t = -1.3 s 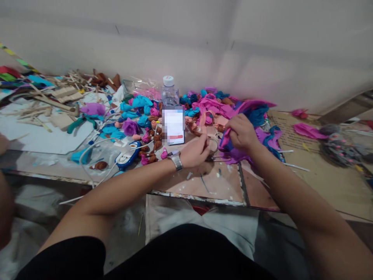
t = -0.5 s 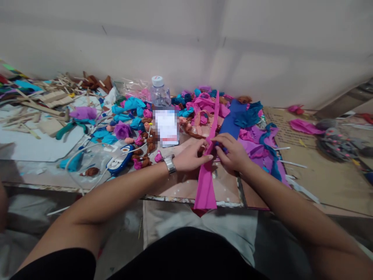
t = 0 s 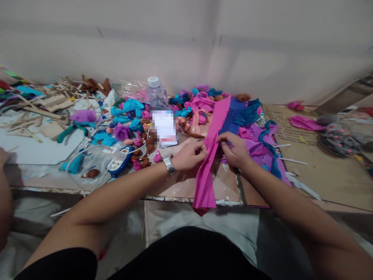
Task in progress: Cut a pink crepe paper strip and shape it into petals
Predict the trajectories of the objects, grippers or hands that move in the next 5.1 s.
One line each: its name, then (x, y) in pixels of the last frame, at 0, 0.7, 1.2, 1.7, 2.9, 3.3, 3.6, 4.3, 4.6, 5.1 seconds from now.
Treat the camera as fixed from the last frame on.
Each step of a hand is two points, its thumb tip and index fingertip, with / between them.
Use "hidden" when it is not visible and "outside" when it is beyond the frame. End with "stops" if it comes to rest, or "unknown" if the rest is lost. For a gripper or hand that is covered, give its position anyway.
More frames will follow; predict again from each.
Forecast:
pink crepe paper sheet: (210, 154) (216, 162) (218, 164) (214, 175) (210, 172) (212, 166) (213, 158) (210, 153) (211, 133) (215, 143)
left hand: (209, 152)/(202, 156) (213, 155)/(206, 159) (204, 144)/(200, 154) (206, 142)/(210, 148) (208, 147)/(202, 144) (206, 145)/(203, 143) (196, 133)/(196, 131) (201, 146)/(206, 128) (201, 139)/(199, 116) (202, 145)/(204, 132)
right hand: (222, 143)/(217, 143) (214, 142)/(217, 151) (217, 145)/(217, 149) (223, 171)/(217, 167) (219, 147)/(219, 147) (213, 145)/(218, 142) (221, 138)/(228, 136) (226, 128)/(228, 116) (224, 112)/(228, 96) (222, 111)/(224, 102)

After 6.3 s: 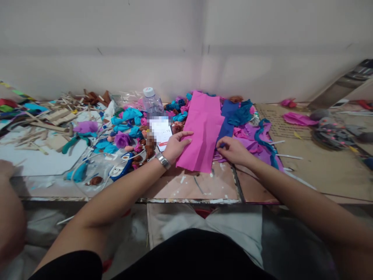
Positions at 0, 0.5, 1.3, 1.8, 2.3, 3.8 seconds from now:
pink crepe paper sheet: (202, 132) (203, 130) (203, 135) (203, 137) (203, 138) (212, 141)
pink thread snips: hidden hidden (226, 164) (232, 143) (232, 140) hidden
left hand: (192, 140)/(192, 133) (191, 148)/(196, 134) (194, 146)/(198, 132) (198, 147)/(199, 132) (198, 148)/(202, 134) (199, 160)/(207, 143)
right hand: (219, 150)/(219, 147) (216, 163)/(214, 162) (231, 162)/(227, 166) (231, 152)/(226, 145) (231, 151)/(220, 143) unknown

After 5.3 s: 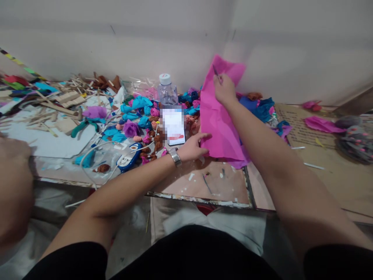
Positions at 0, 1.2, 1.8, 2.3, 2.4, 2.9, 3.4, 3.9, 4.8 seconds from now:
pink crepe paper sheet: (219, 115) (220, 109) (221, 106) stops
pink thread snips: (217, 75) (216, 185) (220, 178) (218, 177) (217, 176) (222, 175) (220, 177) (222, 178) (223, 173)
left hand: (207, 151)/(212, 136) (209, 147)/(208, 129) stops
right hand: (215, 75)/(214, 81) (218, 178)/(215, 185) (219, 185)/(206, 169) (220, 185)/(211, 182) (220, 182)/(213, 182) (222, 171)/(216, 177) (219, 183)/(208, 172) (223, 179)/(219, 183) (223, 167)/(215, 174)

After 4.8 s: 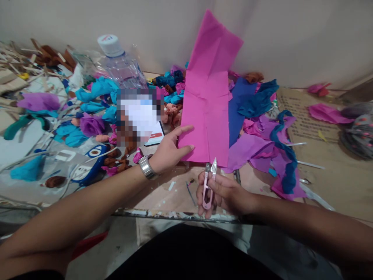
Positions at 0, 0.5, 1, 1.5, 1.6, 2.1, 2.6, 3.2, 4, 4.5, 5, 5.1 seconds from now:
pink thread snips: (209, 185) (207, 182) (205, 181) (206, 184) (207, 182) (205, 181) (211, 195) (210, 183) (208, 189) (209, 185) stops
left hand: (194, 147)/(194, 128) (194, 147)/(195, 127) (193, 146)/(194, 126) (195, 146)/(196, 130) (195, 146)/(196, 131) (195, 148)/(196, 132) (195, 147)/(196, 132) (195, 148)/(196, 132) (194, 147)/(197, 135) stops
right hand: (208, 179)/(199, 184) (208, 181)/(190, 173) (206, 184)/(190, 176) (211, 182)/(190, 182) (210, 181)/(190, 179) (204, 192)/(196, 187) (208, 193)/(197, 206) (211, 180)/(195, 180) (207, 188)/(202, 187) (207, 183)/(202, 184) stops

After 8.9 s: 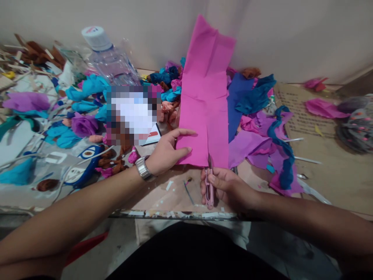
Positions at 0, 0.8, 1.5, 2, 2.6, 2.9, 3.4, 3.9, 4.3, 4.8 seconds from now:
pink crepe paper sheet: (205, 95) (205, 95) (206, 96) (206, 97) (206, 97) (207, 99) (207, 101) (207, 101) (208, 104) (208, 105)
pink thread snips: (210, 183) (211, 182) (212, 177) (213, 177) (213, 175) (214, 174) (216, 171) (216, 171) (216, 170) (213, 174)
left hand: (192, 150)/(196, 135) (192, 151)/(196, 135) (194, 153)/(198, 136) (194, 154)/(198, 137) (197, 151)/(198, 140) (198, 153)/(199, 140) (198, 154)/(200, 142) (198, 154)/(200, 142) (197, 154)/(197, 147) (194, 148)/(195, 141)
right hand: (206, 176)/(204, 180) (208, 174)/(204, 179) (210, 170)/(205, 177) (209, 170)/(207, 179) (210, 169)/(209, 180) (211, 168)/(209, 178) (212, 165)/(210, 177) (212, 165)/(211, 178) (212, 165)/(211, 176) (212, 166)/(210, 179)

